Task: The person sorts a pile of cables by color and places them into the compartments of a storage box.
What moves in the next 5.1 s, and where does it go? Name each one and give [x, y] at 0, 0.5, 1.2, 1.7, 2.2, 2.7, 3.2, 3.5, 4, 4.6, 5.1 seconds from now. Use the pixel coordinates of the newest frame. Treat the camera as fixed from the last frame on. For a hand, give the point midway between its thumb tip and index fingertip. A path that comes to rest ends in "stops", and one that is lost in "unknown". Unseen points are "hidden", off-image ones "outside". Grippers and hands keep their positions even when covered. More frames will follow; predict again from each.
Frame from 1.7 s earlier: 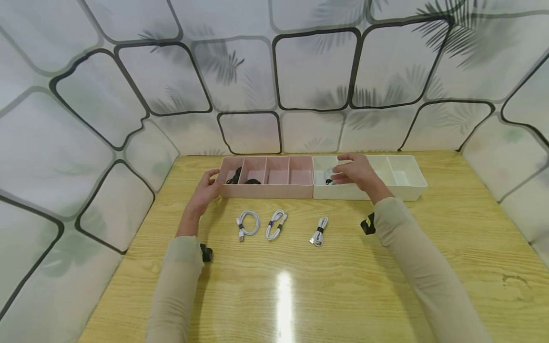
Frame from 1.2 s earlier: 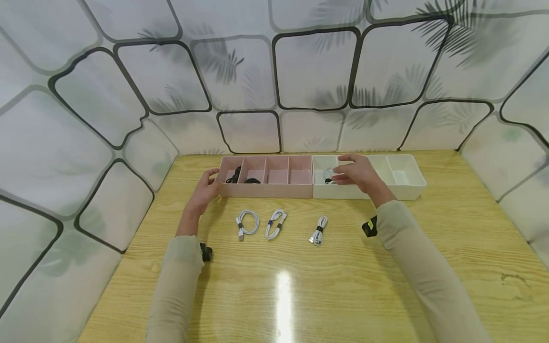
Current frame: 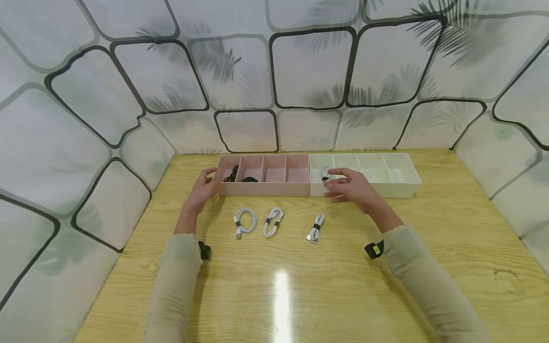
tightly bundled white cable: [317, 228] [317, 228] [317, 228] [314, 228] [314, 227] [310, 226] [310, 229] [311, 229] [311, 226] [313, 224] [319, 213]
right hand: [328, 179] [325, 195] [318, 215] [311, 222] [310, 223] [308, 226] [306, 230] [306, 229] [307, 224] [310, 220] [317, 208]

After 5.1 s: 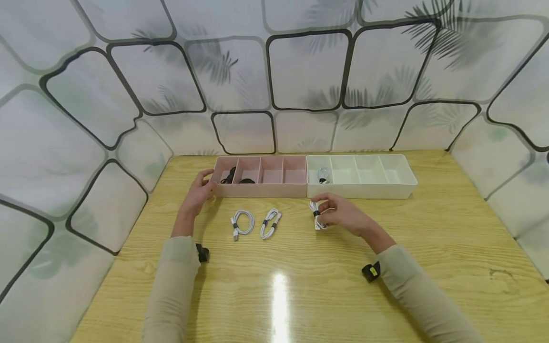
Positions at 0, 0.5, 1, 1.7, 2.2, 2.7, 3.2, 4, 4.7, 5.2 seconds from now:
tightly bundled white cable: [317, 214] [325, 201] [339, 189] [350, 172] [351, 167] [348, 167] [350, 167] [337, 179] stops
right hand: [314, 210] [324, 197] [339, 183] [351, 165] [352, 160] [349, 161] [350, 162] [353, 161] [357, 158] [358, 159]

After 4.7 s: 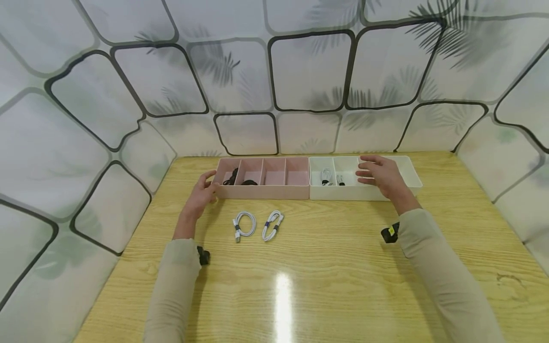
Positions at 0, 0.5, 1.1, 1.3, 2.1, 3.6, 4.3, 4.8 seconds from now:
right hand: [361, 160] [361, 160] [353, 164] [350, 167] [321, 187] [280, 219] stops

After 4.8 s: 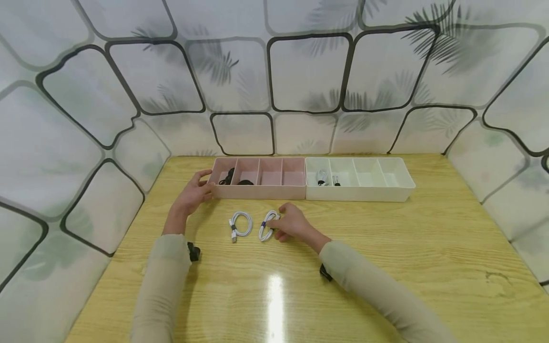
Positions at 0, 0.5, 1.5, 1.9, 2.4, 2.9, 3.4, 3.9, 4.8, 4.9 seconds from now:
oval coiled white cable: [269, 226] [268, 229] [266, 232] [270, 227] [278, 226] [288, 219] [304, 208] [323, 194] [357, 176] [362, 175]
right hand: [274, 217] [274, 222] [273, 220] [277, 215] [283, 213] [294, 206] [311, 196] [331, 182] [366, 165] [370, 164]

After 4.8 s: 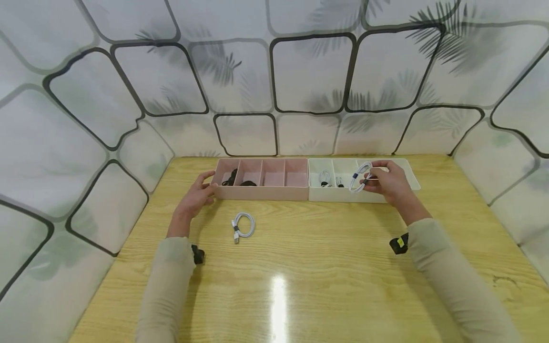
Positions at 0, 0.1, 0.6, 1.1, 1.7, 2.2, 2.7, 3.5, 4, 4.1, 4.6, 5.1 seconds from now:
oval coiled white cable: [360, 177] [366, 176] [377, 173] [381, 173] [382, 174] [366, 179] stops
right hand: [369, 167] [374, 165] [386, 162] [384, 162] [389, 161] [389, 161] [387, 161] [377, 164] [357, 170] [352, 171] [329, 184] [303, 193]

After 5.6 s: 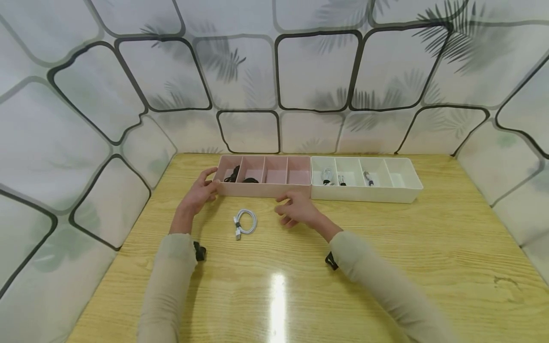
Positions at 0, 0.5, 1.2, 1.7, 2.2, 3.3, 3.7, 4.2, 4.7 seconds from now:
round coiled white cable: [245, 222] [245, 222] [244, 222] [245, 223] [248, 227] [266, 219] [280, 212] [301, 202] [318, 198]
right hand: [276, 205] [260, 212] [251, 219] [254, 220] [256, 220] [269, 208] [284, 202] [306, 195] [324, 193]

